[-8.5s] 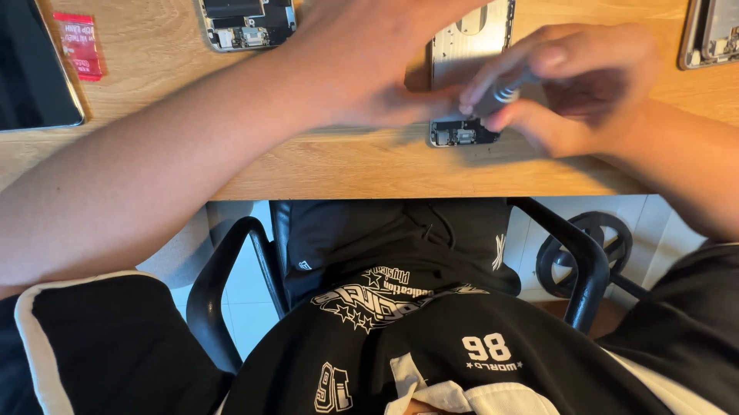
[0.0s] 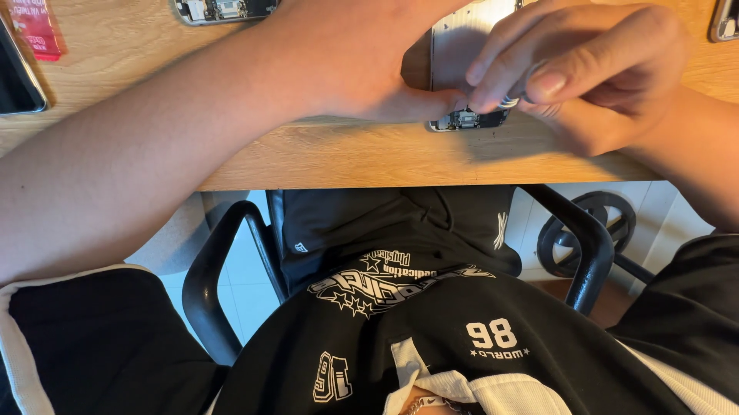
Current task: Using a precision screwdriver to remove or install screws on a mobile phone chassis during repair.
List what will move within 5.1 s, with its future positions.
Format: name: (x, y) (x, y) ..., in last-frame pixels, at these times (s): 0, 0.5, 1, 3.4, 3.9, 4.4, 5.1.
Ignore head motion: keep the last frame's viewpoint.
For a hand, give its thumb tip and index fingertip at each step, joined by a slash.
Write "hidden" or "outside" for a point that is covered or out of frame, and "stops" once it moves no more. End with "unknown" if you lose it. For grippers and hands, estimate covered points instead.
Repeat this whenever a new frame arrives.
gray precision screwdriver: (503, 101) (505, 103) (523, 36) (459, 92) (468, 100) (473, 106) (478, 94)
right hand: (532, 104)/(533, 92) (509, 128)/(536, 107) (515, 60)/outside (447, 131)/(470, 77) (457, 136)/(497, 109) (476, 150)/(505, 106) (484, 69)/(506, 94)

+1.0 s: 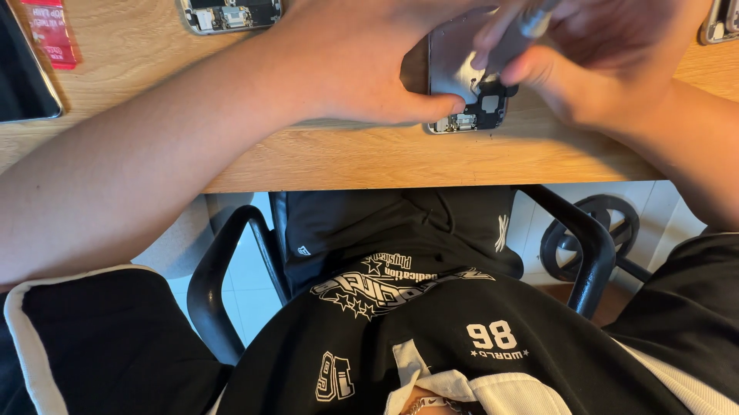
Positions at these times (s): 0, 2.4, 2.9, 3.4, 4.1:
gray precision screwdriver: (516, 41) (456, 95) (465, 103) (469, 108) (474, 98)
right hand: (510, 65)/outside (445, 133)/(465, 81) (454, 138)/(492, 112) (473, 151)/(498, 109) (480, 74)/(499, 97)

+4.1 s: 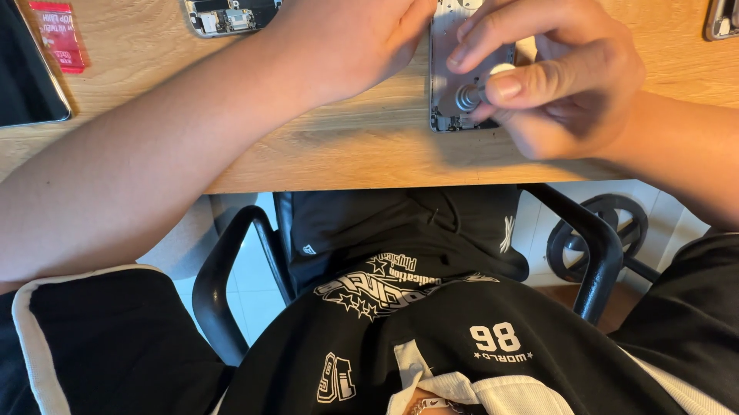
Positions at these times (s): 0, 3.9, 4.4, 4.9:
gray precision screwdriver: (470, 98) (461, 118) (452, 97) (495, 15)
left hand: (412, 23)/(397, 29) (450, 31)/(406, 27) (440, 28)/(403, 30) (445, 37)/(432, 21)
right hand: (476, 74)/(493, 97) (480, 132)/(471, 131) (449, 131)/(473, 81) (484, 58)/outside

